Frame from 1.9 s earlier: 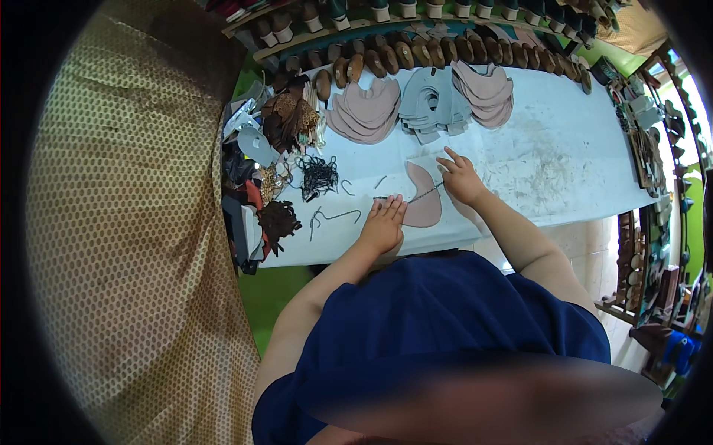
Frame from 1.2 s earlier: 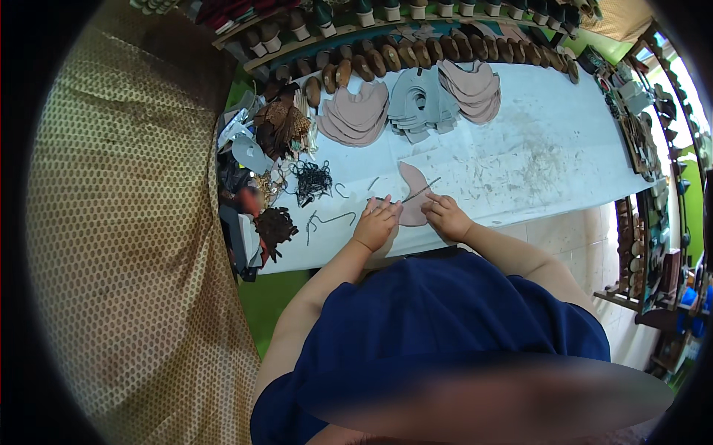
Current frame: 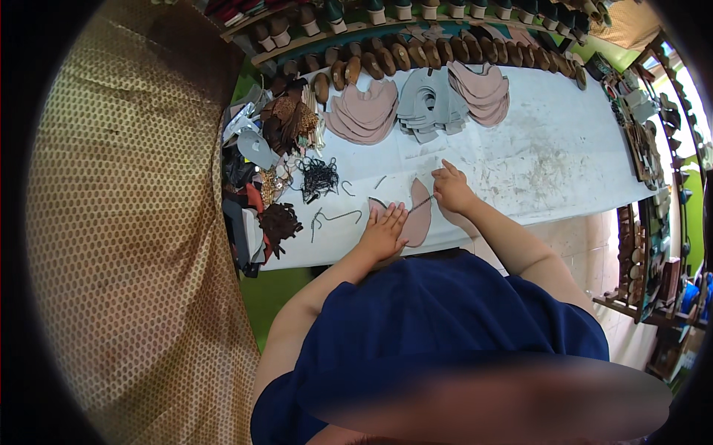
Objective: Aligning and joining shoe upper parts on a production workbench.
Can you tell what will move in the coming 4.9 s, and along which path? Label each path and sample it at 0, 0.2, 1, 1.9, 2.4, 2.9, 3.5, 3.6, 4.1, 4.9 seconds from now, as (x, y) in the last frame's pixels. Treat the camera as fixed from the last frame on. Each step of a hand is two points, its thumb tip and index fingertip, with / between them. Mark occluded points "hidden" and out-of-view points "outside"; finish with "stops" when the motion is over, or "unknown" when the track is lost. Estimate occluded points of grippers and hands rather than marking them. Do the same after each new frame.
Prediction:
long thin black strip: (412, 209) (412, 210) (414, 203) (412, 199) (411, 199) (412, 192) (412, 191) (412, 190) (399, 214) (393, 203)
right hand: (438, 195)/(438, 193) (437, 194)/(436, 192) (422, 183)/(420, 176) (414, 180)/(411, 174) (412, 181)/(410, 175) (418, 186)/(414, 174) (418, 180)/(418, 175) (419, 176)/(418, 172) (418, 215)/(411, 185) (402, 232)/(394, 206)

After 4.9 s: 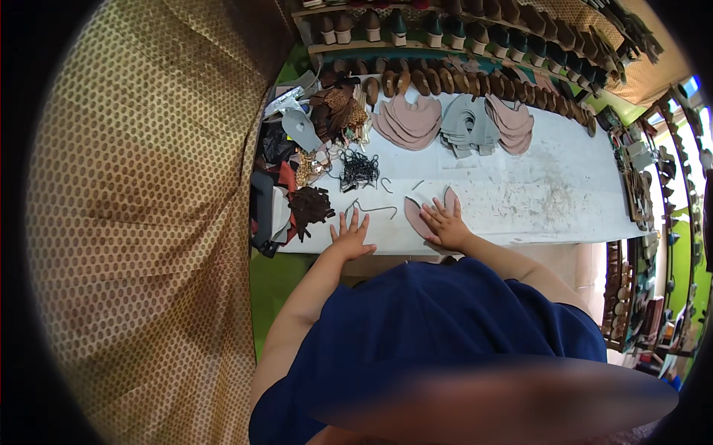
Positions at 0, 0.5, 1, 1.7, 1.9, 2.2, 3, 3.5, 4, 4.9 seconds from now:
pink curved shoe upper: (436, 233) (437, 231) (436, 227) (488, 168) (521, 143) (509, 99) (514, 123) stops
long thin black strip: (421, 208) (428, 212) (434, 217) hidden hidden hidden hidden hidden hidden hidden
pink curved shoe upper: hidden hidden hidden hidden hidden hidden (416, 109) (419, 81) (419, 91) (424, 96)
right hand: (426, 237)/(422, 211) (414, 217)/(412, 192) (442, 242)/(434, 230) (504, 172)/(495, 160) (526, 135)/(520, 128) (521, 109)/(514, 100) (412, 139)/(408, 136) (417, 89)/(416, 85) (412, 105)/(407, 102) (414, 120)/(412, 117)

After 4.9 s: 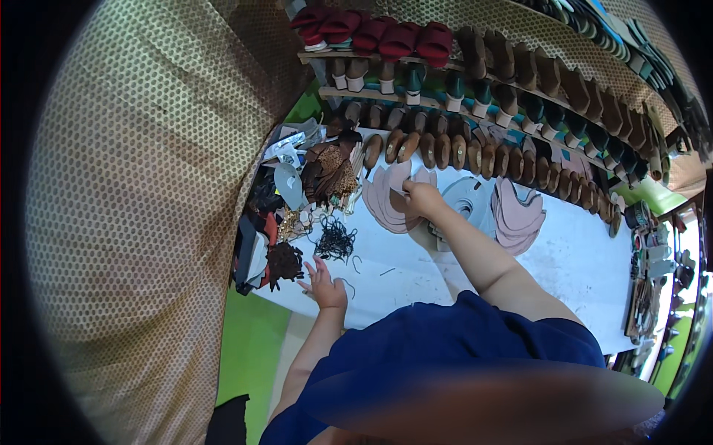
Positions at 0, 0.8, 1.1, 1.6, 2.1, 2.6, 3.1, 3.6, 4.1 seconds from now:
pink curved shoe upper: (408, 187) (438, 122) (415, 217) (427, 287) (432, 283) stops
long thin black strip: (346, 284) (346, 284) (346, 284) (346, 284) (346, 284) (333, 282) (334, 282) (409, 262) (400, 301)
short black strip: (387, 271) (387, 271) (387, 271) (387, 271) (388, 277) (368, 250) stops
left hand: (336, 278)/(325, 260) (401, 238)/(398, 214) (364, 221)/(366, 216) (355, 295)/(346, 275) (335, 284)/(309, 273) (333, 291)/(307, 278) unknown
right hand: (407, 196)/(407, 191) (444, 123)/(442, 110) (428, 232)/(411, 227) (443, 292)/(438, 289) (396, 273)/(392, 267) (357, 289)/(352, 288) (355, 291)/(351, 288) (418, 253)/(416, 254) (429, 273)/(427, 272)

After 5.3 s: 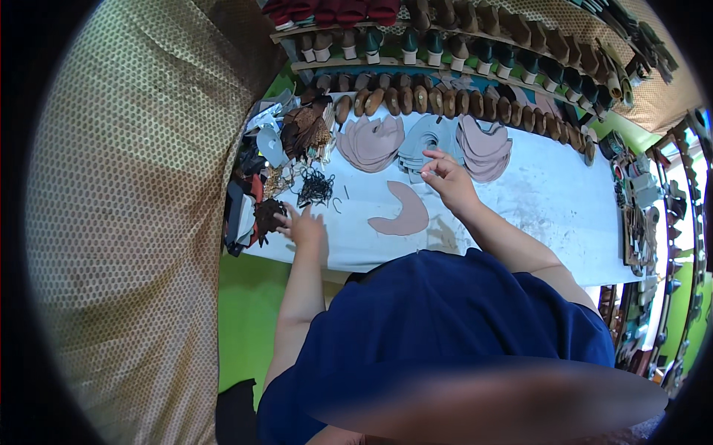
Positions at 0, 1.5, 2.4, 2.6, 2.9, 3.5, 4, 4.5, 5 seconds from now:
long thin black strip: (421, 174) (437, 169) (417, 218) (417, 219) (417, 221) (406, 223) stops
left hand: (324, 218)/(315, 209) (365, 244)/(357, 221) (372, 243)/(373, 224) (372, 243)/(374, 226) (372, 244)/(371, 224) (368, 245)/(366, 225) (384, 248)/(380, 222) stops
right hand: (423, 176)/(423, 174) (466, 152)/(464, 153) (379, 223)/(379, 221) (378, 223)/(378, 221) (377, 224)/(376, 221) (431, 210)/(430, 206) (442, 221)/(441, 218) (443, 224)/(442, 222) (430, 232)/(429, 228)

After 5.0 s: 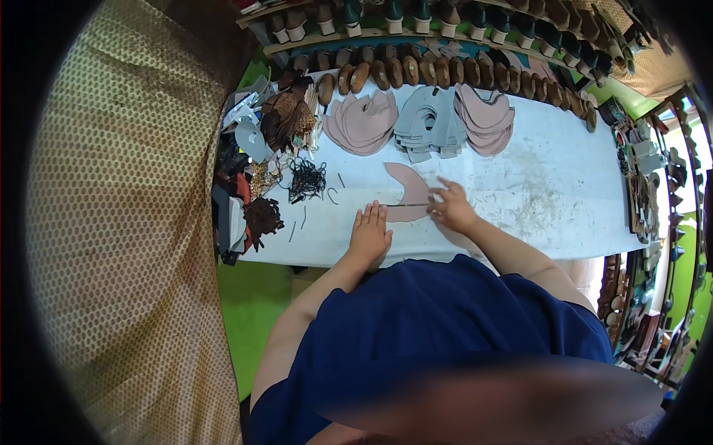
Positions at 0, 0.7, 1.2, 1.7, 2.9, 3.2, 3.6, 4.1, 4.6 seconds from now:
pink curved shoe upper: (414, 204) (399, 226) (401, 229) (401, 228) (401, 229) (402, 230) (402, 229) (396, 231) (396, 239)
long thin black strip: (408, 205) (390, 223) (398, 225) (397, 219) (395, 214) (396, 213) (399, 212) (391, 217) (392, 221)
left hand: (390, 232)/(385, 206) (367, 224)/(358, 212) (385, 245)/(378, 215) (384, 244)/(379, 217) (388, 248)/(384, 220) (389, 244)/(384, 217) (391, 243)/(391, 218) (367, 228)/(343, 201) (388, 244)/(382, 213)
right hand: (436, 213)/(435, 209) (402, 246)/(398, 242) (438, 222)/(437, 217) (440, 222)/(441, 221) (435, 200)/(433, 198) (432, 198)/(431, 196) (430, 204)/(428, 199) (413, 242)/(410, 239) (421, 215)/(418, 209)

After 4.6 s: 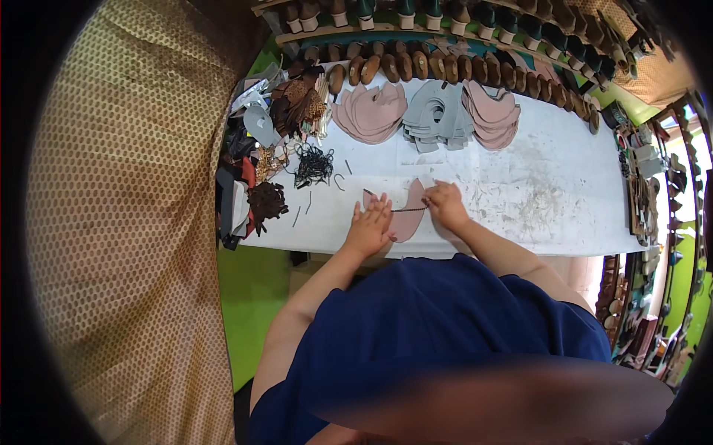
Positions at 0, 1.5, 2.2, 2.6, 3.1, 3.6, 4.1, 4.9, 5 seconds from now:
long thin black strip: (398, 210) (408, 200) (408, 196) (409, 193) (411, 192) (411, 188) (393, 210) (387, 200) (386, 200)
left hand: (393, 233)/(388, 201) (403, 233)/(403, 210) unknown
right hand: (426, 205)/(424, 199) (419, 184)/(417, 177) (414, 182)/(412, 178) (414, 185)/(413, 181) (416, 184)/(415, 181) (419, 184)/(420, 175) (417, 216)/(410, 188) (399, 235)/(393, 203) (395, 235)/(390, 204)

